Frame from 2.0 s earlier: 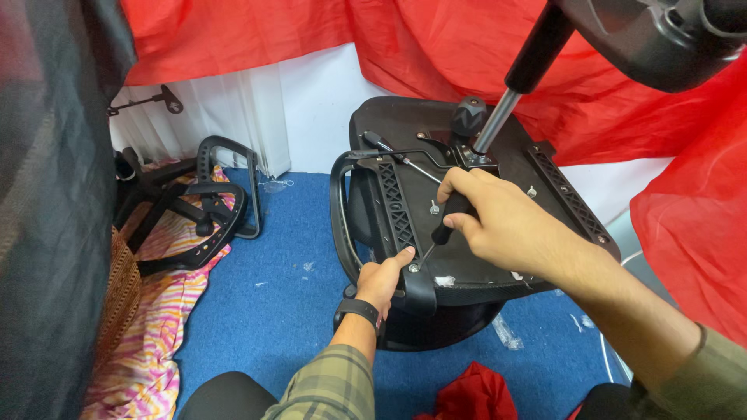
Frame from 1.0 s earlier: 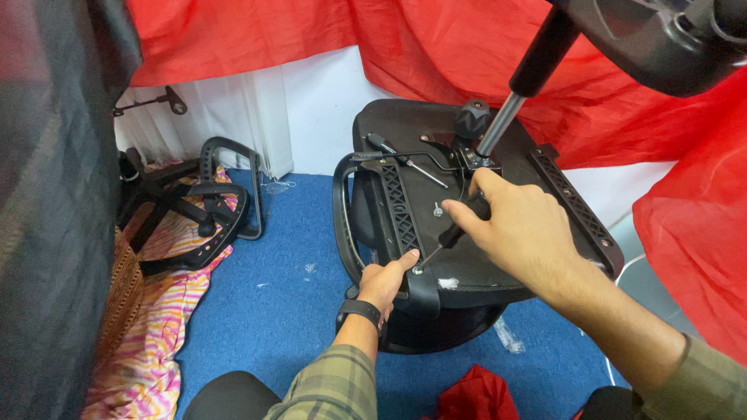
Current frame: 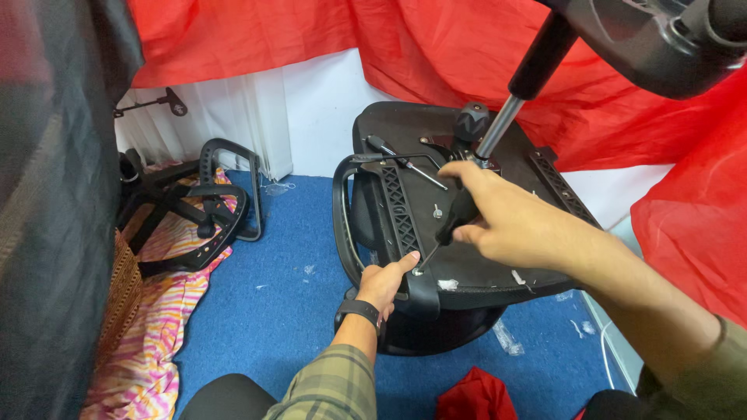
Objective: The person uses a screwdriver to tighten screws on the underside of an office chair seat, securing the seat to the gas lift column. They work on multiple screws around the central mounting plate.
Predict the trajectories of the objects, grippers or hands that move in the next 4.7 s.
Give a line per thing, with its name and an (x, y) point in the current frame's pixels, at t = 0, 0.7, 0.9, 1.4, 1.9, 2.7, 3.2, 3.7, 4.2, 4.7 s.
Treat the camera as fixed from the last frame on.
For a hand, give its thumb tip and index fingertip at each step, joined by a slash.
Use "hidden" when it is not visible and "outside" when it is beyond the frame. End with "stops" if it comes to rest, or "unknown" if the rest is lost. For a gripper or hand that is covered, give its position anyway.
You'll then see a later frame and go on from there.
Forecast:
long black-handled screwdriver: (446, 234) (450, 238) (450, 240) (440, 245) (446, 243) (501, 213) (499, 257) (460, 263) (506, 263) (519, 255)
black office chair: (469, 203) (470, 203) (470, 203) (470, 204) (470, 204) (465, 210) (461, 212) stops
left hand: (414, 254)/(403, 277) (414, 254)/(402, 275) (415, 254)/(400, 275) (415, 254)/(401, 277) (418, 256)/(401, 271) (456, 290)/(448, 305) (460, 312)/(438, 313) (436, 277)/(419, 285) (457, 283)/(413, 298) (456, 284)/(435, 302)
right hand: (445, 232)/(433, 173) (445, 232)/(448, 159) (455, 229)/(458, 210) (443, 256)/(433, 236) (446, 245)/(444, 191) (537, 212)/(531, 217) (472, 279)/(491, 285) (439, 304)/(464, 279) (519, 278)/(528, 260) (535, 247)/(557, 228)

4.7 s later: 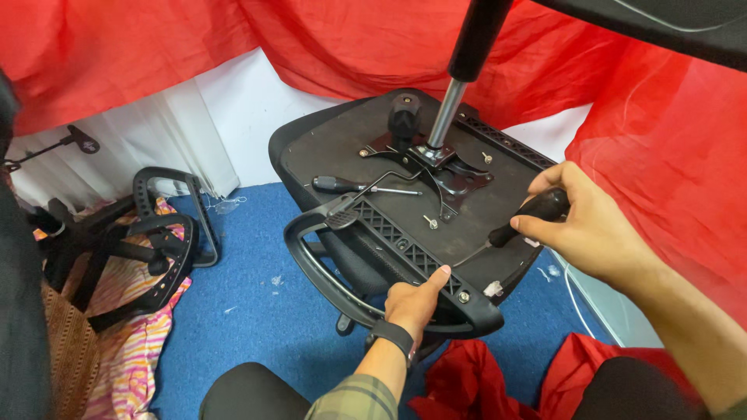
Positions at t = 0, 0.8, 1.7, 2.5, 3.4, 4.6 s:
long black-handled screwdriver: (504, 234) (510, 256) (466, 264) (459, 185) (416, 194) (428, 188)
left hand: (445, 272)/(427, 293) (366, 219)/(353, 240) (399, 238)/(387, 265) (375, 260)/(381, 267) (397, 260)/(362, 253) (396, 273)/(352, 246)
right hand: (518, 224)/(535, 198) (464, 224)/(478, 222) (468, 296)/(444, 248) (451, 173)/(452, 140) (422, 191)/(414, 160) (432, 168)/(435, 152)

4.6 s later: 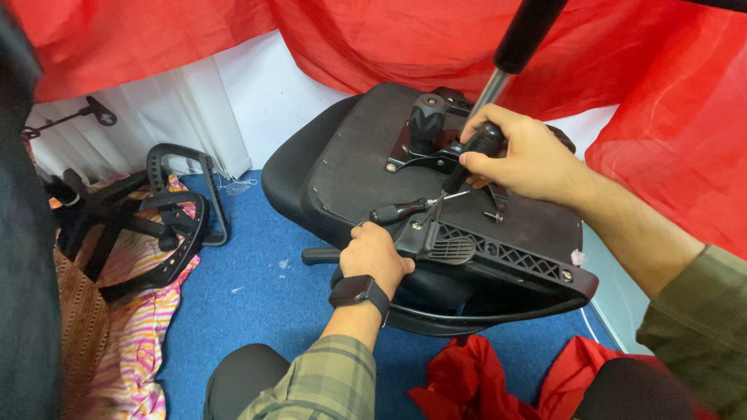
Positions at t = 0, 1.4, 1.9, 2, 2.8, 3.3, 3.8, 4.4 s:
long black-handled screwdriver: (455, 181) (446, 180) (444, 182) (444, 180) (438, 183) (438, 183) (446, 184) (440, 184)
right hand: (461, 161)/(465, 144) (446, 163)/(458, 153) (445, 165)/(444, 135) (449, 155)/(473, 144) (438, 175)/(439, 137) (460, 177)/(443, 162) (455, 174)/(461, 151) (438, 171)/(449, 146)

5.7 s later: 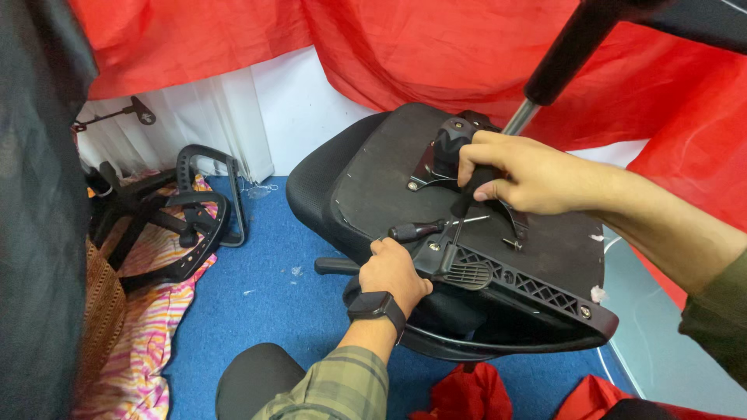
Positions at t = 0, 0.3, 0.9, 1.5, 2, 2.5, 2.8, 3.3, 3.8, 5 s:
left hand: (429, 286)/(387, 252) (427, 287)/(386, 251) (427, 286)/(383, 251) (427, 286)/(386, 253) (425, 288)/(383, 254) (424, 288)/(383, 254) (423, 286)/(383, 254) (424, 286)/(383, 252) (420, 289)/(383, 252) (449, 230)/(451, 218)
right hand: (474, 201)/(466, 185) (468, 180)/(495, 161) (493, 198)/(491, 175) (489, 129)/(489, 153) (478, 163)/(488, 169) (458, 194)/(479, 178) (481, 209)/(475, 187) (469, 202)/(480, 184) (466, 198)/(486, 185) (469, 203)/(463, 185)

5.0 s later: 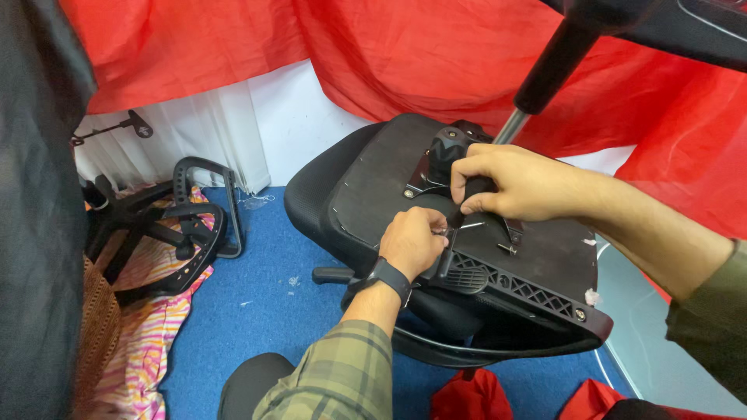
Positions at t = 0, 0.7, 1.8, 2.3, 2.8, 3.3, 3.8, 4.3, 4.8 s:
right hand: (465, 213)/(459, 195) (466, 209)/(459, 181) (480, 198)/(450, 188) (462, 206)/(458, 192) (467, 208)/(453, 183) (446, 198)/(445, 158) (446, 191)/(441, 159) (450, 202)/(437, 158) (461, 195)/(477, 162)

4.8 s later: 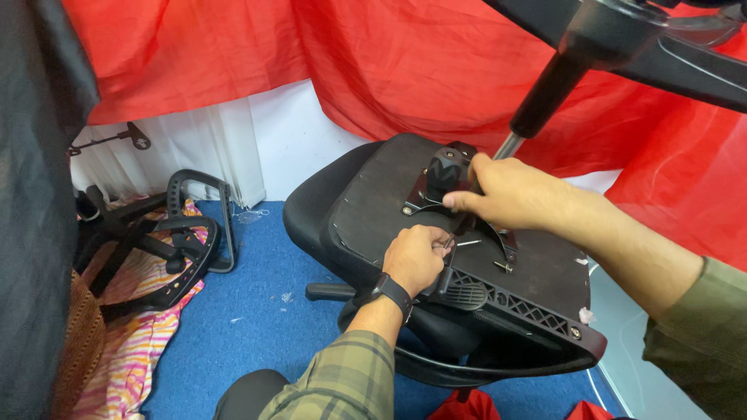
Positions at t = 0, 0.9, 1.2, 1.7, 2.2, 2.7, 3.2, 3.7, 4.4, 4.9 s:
left hand: (444, 247)/(453, 239) (444, 248)/(445, 242) (447, 254)/(447, 247) (451, 255)/(455, 250) (429, 265)/(439, 260) (424, 273)/(427, 265) stops
right hand: (461, 211)/(475, 179) (458, 219)/(448, 191) (461, 210)/(459, 191) (460, 219)/(473, 194) (467, 213)/(477, 207) (463, 241)/(449, 194) (469, 218)/(480, 208) (462, 224)/(456, 187) (466, 213)/(481, 183) (462, 210)/(446, 194)

